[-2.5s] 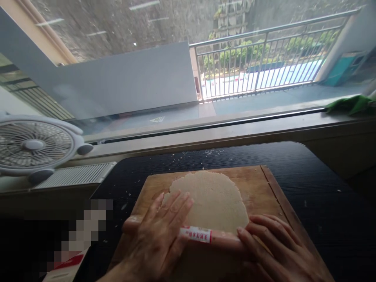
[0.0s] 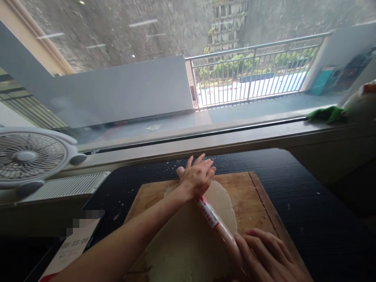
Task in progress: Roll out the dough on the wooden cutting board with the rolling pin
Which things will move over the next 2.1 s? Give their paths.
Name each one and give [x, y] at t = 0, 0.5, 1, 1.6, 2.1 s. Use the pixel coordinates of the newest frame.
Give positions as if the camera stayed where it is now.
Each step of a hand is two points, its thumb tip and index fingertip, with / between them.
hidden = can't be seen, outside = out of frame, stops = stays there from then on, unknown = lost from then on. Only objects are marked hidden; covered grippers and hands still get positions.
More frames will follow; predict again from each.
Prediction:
wooden rolling pin with red and white label: [210, 216] [234, 194] [236, 196] [235, 192] [236, 195]
left hand: [214, 170]/[215, 165] [167, 189]/[168, 188] [185, 189]/[179, 193] [176, 219]/[186, 220] unknown

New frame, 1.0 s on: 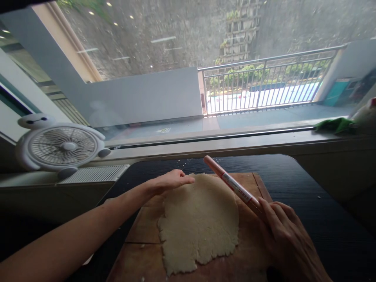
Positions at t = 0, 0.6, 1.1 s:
left hand: [195, 181]/[189, 185] [191, 195]/[197, 199] unknown

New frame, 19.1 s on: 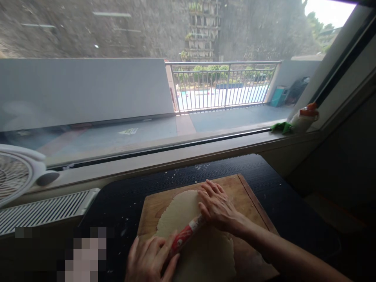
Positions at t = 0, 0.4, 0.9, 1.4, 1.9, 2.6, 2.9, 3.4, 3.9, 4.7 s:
wooden rolling pin with red and white label: [184, 235] [174, 226] [189, 206] [186, 213] [188, 223] [187, 213] [190, 237] [190, 236] [189, 227] [188, 229]
right hand: [199, 203]/[196, 192] [183, 187]/[184, 178] [210, 193]/[209, 193] [205, 196]/[205, 187] [206, 211]/[204, 195] [201, 197]/[199, 188] [215, 239]/[205, 218] [211, 237]/[204, 215] [207, 226]/[203, 205] [218, 235]/[210, 225]

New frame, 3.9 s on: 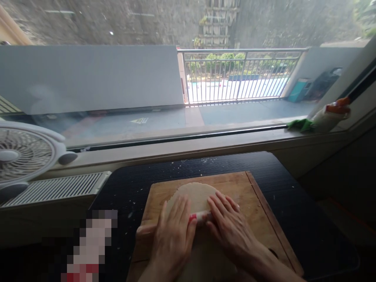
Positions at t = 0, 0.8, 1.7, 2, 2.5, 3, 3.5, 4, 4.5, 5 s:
wooden rolling pin with red and white label: [192, 219] [191, 221] [219, 203] [236, 210] [235, 196] [235, 196] [235, 199] [257, 200] [226, 206] [214, 190]
flat sheet of pale dough: [199, 232] [199, 232] [199, 232] [199, 232] [193, 237] [192, 236] [192, 241] [200, 226] [190, 239] [190, 234]
left hand: [192, 221]/[192, 200] [184, 234]/[185, 209] [214, 176]/[213, 167] [180, 173]/[183, 172] [181, 185]/[181, 191] [184, 190]/[183, 194] [180, 192]/[182, 194] [195, 195]/[201, 193] [170, 219]/[174, 211] [163, 207]/[164, 197]
right hand: [210, 220]/[208, 199] [221, 231]/[213, 220] [242, 219]/[234, 206] [255, 220]/[244, 207] [200, 181]/[202, 179] [202, 180]/[202, 176] [198, 186]/[200, 184] [233, 188]/[229, 180] [194, 201]/[194, 196] [184, 183]/[188, 179]

